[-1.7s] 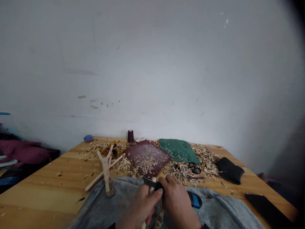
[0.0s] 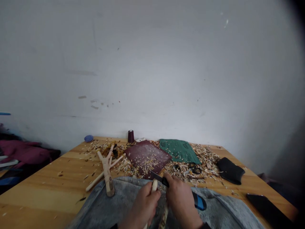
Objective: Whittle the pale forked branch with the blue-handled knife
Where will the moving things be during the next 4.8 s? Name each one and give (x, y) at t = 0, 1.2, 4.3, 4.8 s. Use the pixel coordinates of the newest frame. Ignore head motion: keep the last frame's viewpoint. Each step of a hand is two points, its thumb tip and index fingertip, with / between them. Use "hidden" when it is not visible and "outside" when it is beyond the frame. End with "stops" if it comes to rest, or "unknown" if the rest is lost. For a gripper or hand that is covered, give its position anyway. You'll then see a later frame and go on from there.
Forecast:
blue-handled knife: (179, 190) (172, 191) stops
right hand: (173, 186)/(164, 178) (166, 188)/(159, 184) stops

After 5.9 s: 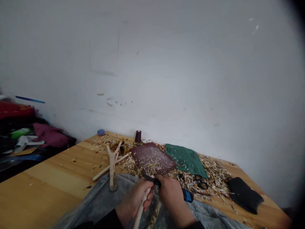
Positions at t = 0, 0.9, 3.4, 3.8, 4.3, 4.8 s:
blue-handled knife: (168, 188) (170, 191) (172, 195) (171, 192) (172, 194) (174, 197)
pale forked branch with partial bark: (142, 209) (144, 216) (143, 222) stops
left hand: (155, 181)/(152, 189) (159, 185)/(153, 197) (159, 188)/(157, 198) (160, 189)/(156, 200) (156, 188)/(155, 200) (157, 186)/(156, 199)
right hand: (163, 183)/(157, 180) (163, 186)/(158, 181) (164, 188)/(159, 185) (163, 188)/(158, 185) (164, 188)/(159, 185) (165, 187)/(160, 187)

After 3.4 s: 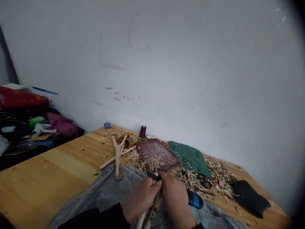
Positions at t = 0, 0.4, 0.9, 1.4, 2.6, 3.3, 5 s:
pale forked branch with partial bark: (146, 209) (147, 208) (147, 209) (147, 208) (145, 208) (142, 203) hidden
left hand: (162, 180)/(160, 190) (163, 181)/(159, 192) (159, 180)/(158, 191) (160, 179)/(160, 190) (162, 180)/(155, 195) (154, 184)/(152, 189) unknown

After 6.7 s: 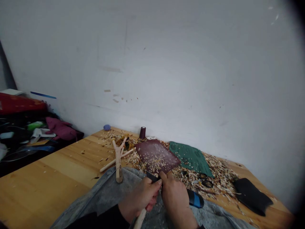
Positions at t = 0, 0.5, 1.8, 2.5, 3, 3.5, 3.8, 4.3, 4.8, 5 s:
left hand: (165, 179)/(158, 188) (164, 175)/(158, 190) (165, 182)/(156, 194) (163, 177)/(156, 192) (163, 180)/(156, 196) (162, 179)/(156, 193) (163, 179)/(156, 192) (162, 180)/(157, 194) stops
right hand: (168, 182)/(161, 177) (166, 181)/(161, 179) (164, 183)/(158, 177) (166, 180)/(160, 178) (165, 183)/(159, 179) (167, 182)/(161, 179) (165, 183)/(159, 181) (168, 183)/(161, 181) stops

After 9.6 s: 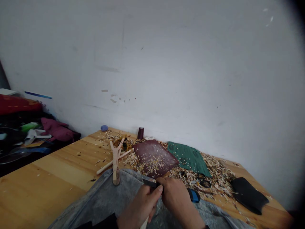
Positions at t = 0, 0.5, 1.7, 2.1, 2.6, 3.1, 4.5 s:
blue-handled knife: (172, 190) (173, 191) (171, 191) (174, 194) (172, 194) (174, 196) (167, 183)
pale forked branch with partial bark: (148, 213) (149, 214) hidden (147, 219) (147, 219) (149, 220) (142, 219)
right hand: (163, 187)/(159, 188) (164, 188)/(159, 189) (162, 186)/(158, 186) (166, 185)/(161, 185) (163, 189)/(157, 188) (165, 192)/(158, 187) (169, 185)/(163, 172)

